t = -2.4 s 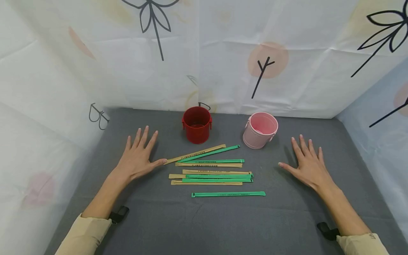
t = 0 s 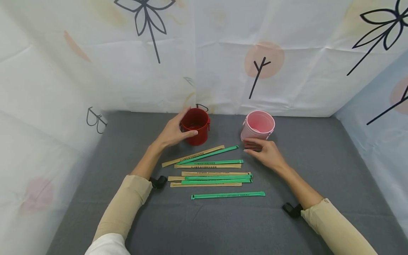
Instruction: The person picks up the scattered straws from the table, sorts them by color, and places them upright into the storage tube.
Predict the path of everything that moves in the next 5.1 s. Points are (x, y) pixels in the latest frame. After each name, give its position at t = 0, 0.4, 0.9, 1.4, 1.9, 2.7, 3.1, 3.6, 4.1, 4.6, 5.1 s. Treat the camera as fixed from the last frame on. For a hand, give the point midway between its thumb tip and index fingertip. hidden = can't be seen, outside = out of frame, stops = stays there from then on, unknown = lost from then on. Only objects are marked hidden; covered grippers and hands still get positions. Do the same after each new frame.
green wrapped straw: (208, 154) (208, 154) (208, 157) (207, 158) (206, 158) (211, 152) (215, 138) (218, 120) (221, 116) (215, 117) (209, 116)
right hand: (244, 147) (236, 150) (231, 153) (227, 156) (227, 158) (232, 146) (241, 132) (243, 116) (241, 113) (230, 110) (218, 109)

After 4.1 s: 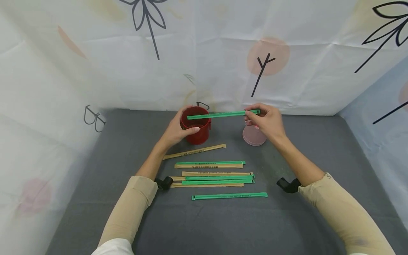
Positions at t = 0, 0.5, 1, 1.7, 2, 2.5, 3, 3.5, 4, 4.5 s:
green wrapped straw: (223, 115) (217, 116) (211, 115) stops
green wrapped straw: (212, 163) (212, 163) (212, 163) (212, 163) (212, 163) (212, 163) (212, 163) (211, 163) (214, 159) (221, 153)
right hand: (244, 112) (232, 109) (220, 108) (226, 118) (233, 136) (239, 151) (237, 160) (235, 164) (235, 161) (245, 145)

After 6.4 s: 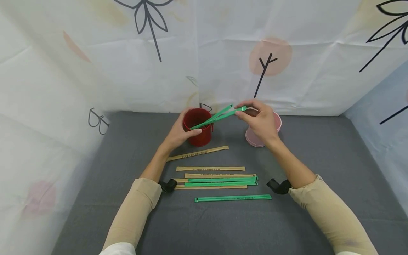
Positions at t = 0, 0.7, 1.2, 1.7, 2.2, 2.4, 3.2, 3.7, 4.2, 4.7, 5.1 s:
green wrapped straw: (222, 180) (222, 180) (222, 180) (222, 180) (222, 180) (222, 180) (222, 180) (223, 179) (224, 177) (225, 175) (228, 169)
right hand: (237, 110) (226, 108) (229, 116) (240, 135) (248, 150) (250, 155) (247, 173) (245, 178) (244, 179) (246, 176) (249, 170)

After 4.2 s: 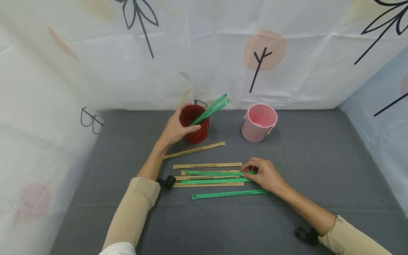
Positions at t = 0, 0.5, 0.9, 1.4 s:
green wrapped straw: (221, 174) (222, 172) (224, 166) (226, 150)
right hand: (241, 175) (242, 173) (245, 166) (249, 153)

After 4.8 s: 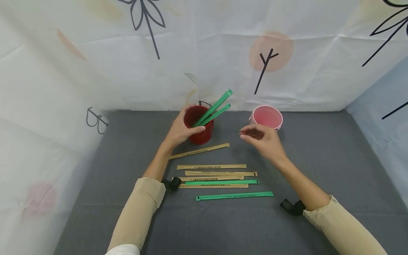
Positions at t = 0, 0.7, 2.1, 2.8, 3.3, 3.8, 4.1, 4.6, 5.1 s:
green wrapped straw: (222, 183) (222, 183) (224, 184) (229, 174) (234, 155) (237, 135) (235, 123) (229, 118) (220, 119)
right hand: (241, 135) (253, 157) (247, 185) (253, 170) (261, 151) (267, 133) (264, 120) (253, 114) (238, 116)

